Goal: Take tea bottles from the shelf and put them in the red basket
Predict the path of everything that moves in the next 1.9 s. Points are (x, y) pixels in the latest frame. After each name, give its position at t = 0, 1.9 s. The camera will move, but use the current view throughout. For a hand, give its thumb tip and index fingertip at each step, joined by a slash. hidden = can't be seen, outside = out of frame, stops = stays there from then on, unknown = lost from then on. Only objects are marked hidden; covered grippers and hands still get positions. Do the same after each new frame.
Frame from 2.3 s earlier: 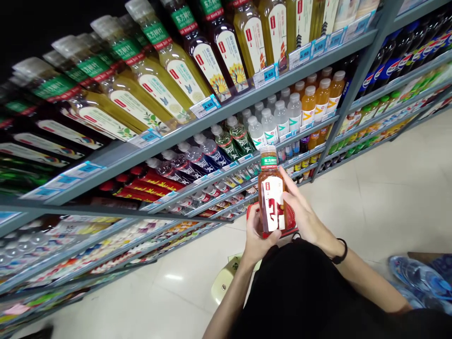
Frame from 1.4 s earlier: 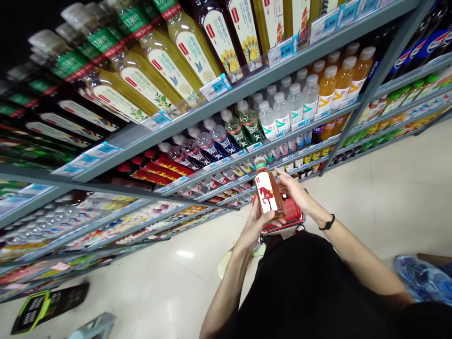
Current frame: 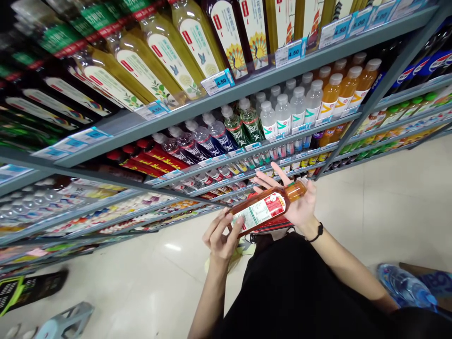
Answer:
dark red tea bottle with horse label: (263, 208) (279, 212)
left hand: (233, 218)/(243, 218) (266, 255)/(263, 256)
right hand: (305, 177)/(269, 162) (278, 213)/(279, 209)

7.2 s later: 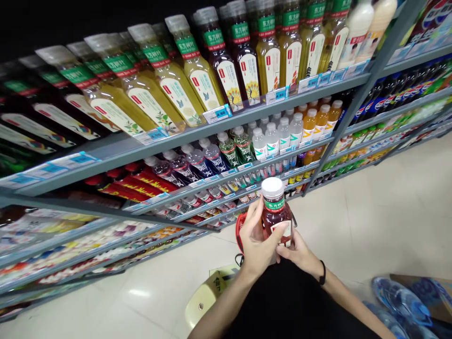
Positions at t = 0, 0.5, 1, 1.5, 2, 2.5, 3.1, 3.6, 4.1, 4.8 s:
dark red tea bottle with horse label: (277, 217) (274, 219) (267, 224) (269, 233) (267, 230) (264, 228) (253, 228) (251, 240) (259, 225) (268, 232)
left hand: (287, 223)/(266, 192) (280, 222)/(258, 193) (267, 218)/(245, 195) (253, 214)/(246, 196) (256, 208)/(256, 200) (254, 225)/(253, 196) (239, 218)/(242, 199) (217, 218)/(243, 221) (238, 209)/(251, 199) (254, 222)/(250, 213)
right hand: (275, 248)/(273, 220) (266, 256)/(268, 224) (266, 257)/(268, 233) (288, 248)/(267, 273) (281, 237)/(266, 271) (262, 268)/(263, 235) (265, 265)/(267, 223) (264, 280)/(267, 247) (276, 259)/(267, 239) (289, 225)/(271, 238)

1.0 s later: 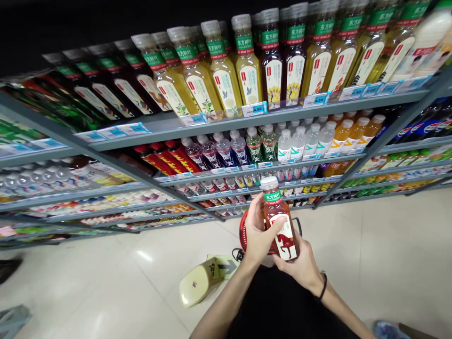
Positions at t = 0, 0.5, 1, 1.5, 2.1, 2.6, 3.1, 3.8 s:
dark red tea bottle with horse label: (280, 224) (283, 232) (280, 229) (278, 227) (267, 223) (262, 235) (273, 222) (280, 232)
left hand: (285, 217)/(265, 191) (271, 210)/(265, 192) (272, 206)/(273, 199) (271, 220)/(273, 193) (258, 210)/(262, 194) (237, 205)/(258, 214) (258, 202)/(270, 196) (271, 218)/(267, 208)
right hand: (272, 255)/(278, 233) (302, 251)/(274, 270) (296, 239)/(273, 267) (269, 265)/(273, 234) (272, 262)/(281, 222) (267, 277)/(276, 247) (284, 259)/(277, 238) (301, 231)/(279, 239)

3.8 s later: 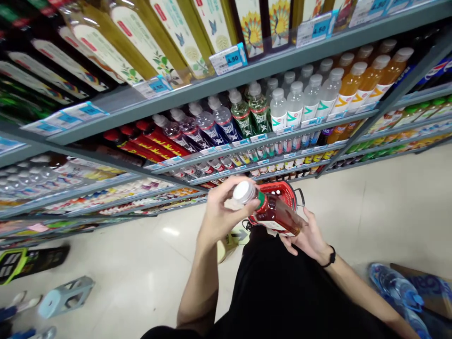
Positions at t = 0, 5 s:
yellow tea bottle with leaf label: (102, 42) (140, 170)
left hand: (260, 201)/(257, 189) (192, 202)/(193, 208)
right hand: (299, 208)/(276, 217) (116, 183)/(149, 143)

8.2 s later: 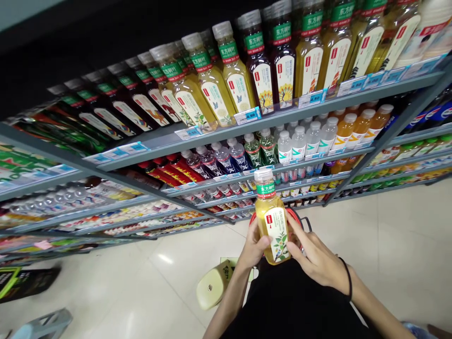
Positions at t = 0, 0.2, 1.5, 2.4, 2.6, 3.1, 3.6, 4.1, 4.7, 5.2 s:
yellow tea bottle with leaf label: (273, 221) (276, 221) (277, 223) (289, 220) (292, 222) (294, 224) (284, 228) stops
left hand: (269, 238)/(273, 216) (279, 238)/(275, 210) (282, 233)/(271, 211) (299, 241)/(284, 207) (301, 244)/(287, 210) (288, 237)/(287, 217) (291, 239)/(291, 215) (307, 240)/(290, 216) (310, 236)/(291, 218) (306, 235)/(289, 219)
right hand: (287, 242)/(282, 211) (283, 249)/(283, 211) (286, 257)/(277, 234) (293, 259)/(288, 233) (296, 262)/(289, 232) (321, 236)/(285, 237) (301, 260)/(285, 243) (302, 257)/(286, 245) (306, 251)/(291, 253) (304, 254)/(291, 258)

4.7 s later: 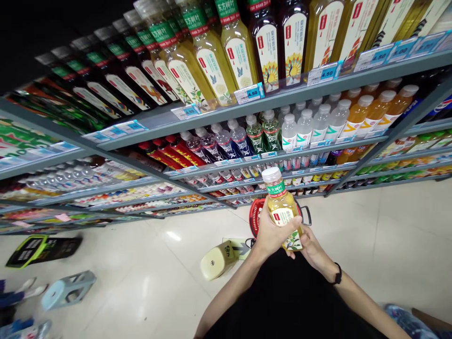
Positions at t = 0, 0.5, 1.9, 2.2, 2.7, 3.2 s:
yellow tea bottle with leaf label: (284, 213) (282, 214) (272, 215) (277, 217) (279, 221) (272, 224)
left hand: (308, 224)/(289, 205) (304, 223)/(287, 206) (288, 220)/(278, 207) (282, 219)/(273, 201) (282, 216)/(272, 198) (258, 208)/(258, 204)
right hand: (302, 238)/(287, 238) (300, 240)/(287, 243) (281, 236)/(278, 221) (287, 228)/(277, 227) (287, 244)/(276, 238) (275, 250)/(272, 223)

